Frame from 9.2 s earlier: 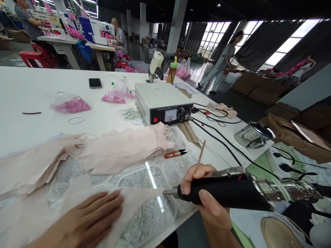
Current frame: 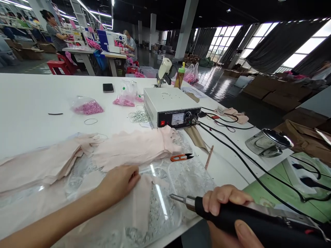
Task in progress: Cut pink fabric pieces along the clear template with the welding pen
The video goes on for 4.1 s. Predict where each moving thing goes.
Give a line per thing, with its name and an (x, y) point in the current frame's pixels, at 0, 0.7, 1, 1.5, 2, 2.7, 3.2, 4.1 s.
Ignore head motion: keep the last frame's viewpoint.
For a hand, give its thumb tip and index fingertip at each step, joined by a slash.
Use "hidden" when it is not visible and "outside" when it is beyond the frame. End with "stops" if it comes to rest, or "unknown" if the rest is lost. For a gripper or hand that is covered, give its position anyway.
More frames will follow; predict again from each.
black ultrasonic welding pen: (248, 222) (207, 184) (251, 215) (258, 247) (252, 244) (248, 238) (244, 238) (245, 239)
pale pink fabric piece: (116, 214) (105, 235) (121, 223) (125, 219) (124, 221) (127, 217) (117, 223) (119, 224)
left hand: (135, 175)/(133, 183) (138, 227)/(151, 226) (146, 200)/(158, 196) (146, 200)/(156, 201) (144, 198)/(155, 202) (145, 202)/(161, 213) (146, 207)/(154, 210) (148, 207)/(157, 214)
right hand: (243, 217)/(233, 203) (188, 176)/(189, 171) (227, 203)/(224, 188) (241, 240)/(232, 218) (236, 235)/(228, 215) (233, 232)/(225, 213) (232, 231)/(222, 213) (231, 231)/(222, 212)

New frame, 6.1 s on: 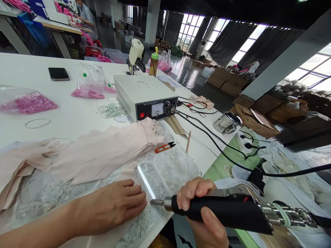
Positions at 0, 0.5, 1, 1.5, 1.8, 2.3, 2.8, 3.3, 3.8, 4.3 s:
black ultrasonic welding pen: (227, 210) (227, 209) (218, 203) (224, 208) (228, 207) (226, 207) (222, 204) (206, 196) (222, 207) (232, 223)
pale pink fabric piece: (109, 236) (124, 224) (121, 225) (123, 225) (131, 182) (130, 179) (128, 218) (124, 222) (127, 222) (136, 223)
left hand: (137, 206)/(149, 212) (133, 206)/(150, 207) (131, 209)/(150, 206) (133, 208)/(151, 206) (123, 205)/(147, 204) (118, 204)/(142, 200) (113, 205)/(141, 201) (128, 205)/(143, 203) (125, 201)/(144, 204) (122, 215)/(144, 209)
right hand: (207, 207)/(199, 199) (206, 203)/(200, 194) (197, 199)/(192, 190) (207, 205)/(199, 196) (207, 204)/(198, 193) (205, 206)/(198, 193) (204, 200)/(195, 191) (188, 194)/(183, 184) (198, 203)/(191, 191) (209, 220)/(195, 206)

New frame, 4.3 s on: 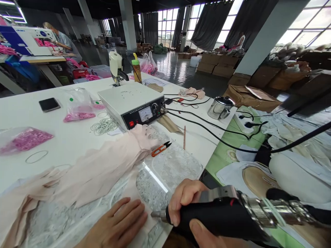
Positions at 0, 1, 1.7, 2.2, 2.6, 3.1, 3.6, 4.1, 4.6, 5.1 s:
black ultrasonic welding pen: (220, 218) (201, 202) (189, 200) (211, 214) (213, 215) (208, 209) (203, 204) (200, 212) (195, 203) (193, 200)
pale pink fabric piece: (142, 233) (142, 225) (140, 227) (141, 225) (143, 224) (137, 236) (140, 232) (140, 227) (140, 226) (140, 224)
left hand: (127, 228)/(148, 217) (123, 219)/(144, 212) (123, 221)/(143, 213) (121, 224)/(141, 217) (127, 223)/(142, 215) (135, 228)/(143, 218) (135, 227)/(142, 219) (135, 221)/(146, 211) (134, 224)/(144, 213) (133, 222)/(145, 211)
right hand: (196, 219)/(184, 207) (181, 205)/(176, 193) (167, 204)/(166, 194) (190, 209)/(177, 204) (192, 215)/(180, 205) unknown

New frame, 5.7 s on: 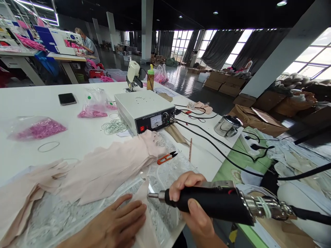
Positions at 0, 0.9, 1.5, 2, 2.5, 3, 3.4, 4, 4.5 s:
black ultrasonic welding pen: (213, 203) (207, 188) (209, 186) (206, 184) (205, 183) (205, 181) (203, 179) stops
pale pink fabric piece: (145, 232) (145, 230) (142, 221) (142, 215) (142, 214) (143, 213) (142, 213) (141, 213) (140, 215)
left hand: (129, 231)/(148, 221) (141, 217)/(146, 206) (145, 223)/(147, 192) (145, 215)/(149, 189) (145, 217)/(152, 190) (145, 216)/(152, 192) (147, 220)/(152, 191) (147, 221)/(150, 195) (146, 223)/(149, 197)
right hand: (191, 197)/(187, 187) (185, 185)/(188, 175) (187, 183)/(189, 171) (186, 179)/(187, 171) (187, 178)/(187, 169) (188, 177)/(187, 169) (186, 175)/(186, 167) stops

